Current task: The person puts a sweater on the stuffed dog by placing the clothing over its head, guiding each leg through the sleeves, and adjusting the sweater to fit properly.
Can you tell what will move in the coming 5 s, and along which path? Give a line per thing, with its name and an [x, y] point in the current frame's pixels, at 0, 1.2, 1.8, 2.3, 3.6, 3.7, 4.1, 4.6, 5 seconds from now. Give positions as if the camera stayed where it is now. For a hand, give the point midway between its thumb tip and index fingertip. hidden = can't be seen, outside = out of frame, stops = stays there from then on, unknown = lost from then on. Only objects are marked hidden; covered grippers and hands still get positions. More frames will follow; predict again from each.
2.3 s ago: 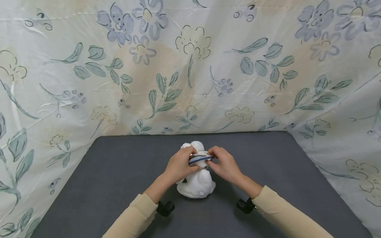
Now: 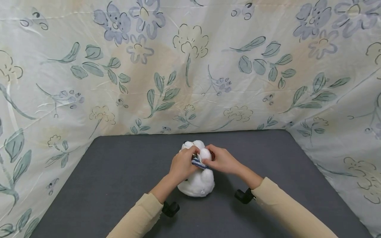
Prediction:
blue and white striped sweater: [199, 163] [201, 163] [200, 162] [201, 162] [196, 161] [196, 160] [197, 160] [208, 168] [210, 165]
left hand: [201, 160] [206, 162] [204, 161] [207, 162] [187, 171] [186, 169] [187, 159] [201, 162] [204, 163]
right hand: [204, 157] [205, 155] [206, 155] [206, 155] [208, 157] [208, 157] [210, 161] [217, 169] [213, 165]

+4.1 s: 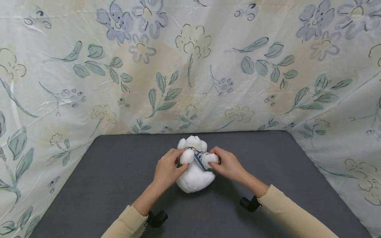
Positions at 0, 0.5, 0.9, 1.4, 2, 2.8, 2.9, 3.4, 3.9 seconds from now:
white stuffed dog: [195, 168] [201, 170] stops
blue and white striped sweater: [199, 160] [209, 168] [211, 165] [203, 156] [197, 157] [197, 158] [197, 158] [200, 162] [201, 161]
left hand: [189, 159] [202, 162] [205, 163] [205, 165] [191, 163] [193, 162] [194, 162] [198, 167] [198, 164]
right hand: [211, 161] [218, 169] [214, 165] [210, 165] [209, 164] [206, 166] stops

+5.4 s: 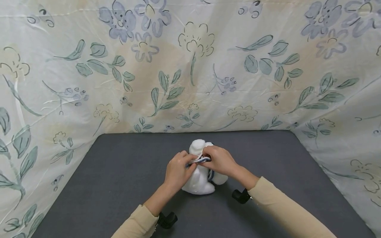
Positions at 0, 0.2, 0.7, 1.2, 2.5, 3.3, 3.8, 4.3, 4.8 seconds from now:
left hand: [198, 161] [197, 160] [196, 161] [196, 161] [195, 157] [196, 159] [191, 155] stops
right hand: [203, 163] [201, 160] [202, 162] [203, 164] [203, 160] [201, 159] [200, 168] [204, 172] [201, 168]

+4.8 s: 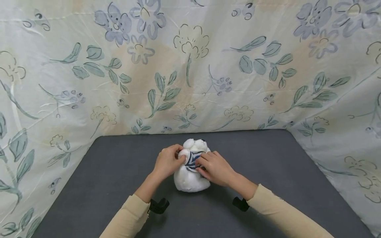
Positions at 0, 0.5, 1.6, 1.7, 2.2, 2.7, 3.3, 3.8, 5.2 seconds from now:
white stuffed dog: [192, 167] [192, 169] [191, 169] [191, 169] [191, 168] [189, 166] [190, 164] [197, 159] [196, 157]
blue and white striped sweater: [193, 161] [194, 163] [195, 162] [194, 162] [194, 162] [192, 158] [191, 157] [196, 152] [198, 165]
left hand: [185, 154] [188, 158] [187, 158] [186, 158] [185, 156] [181, 156] [179, 155] [185, 157] [197, 137]
right hand: [198, 168] [190, 160] [192, 159] [191, 158] [190, 157] [206, 155] [203, 165] [206, 155] [201, 157]

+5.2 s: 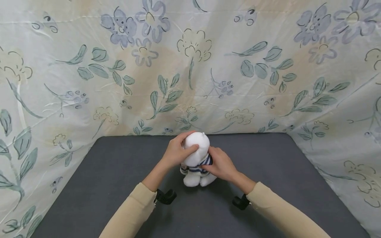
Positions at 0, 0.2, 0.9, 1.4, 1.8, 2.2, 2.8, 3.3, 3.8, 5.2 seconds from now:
right hand: [203, 158] [201, 155] [201, 155] [212, 153] [214, 156] [218, 158] [206, 152] [204, 149] [203, 148] [207, 142]

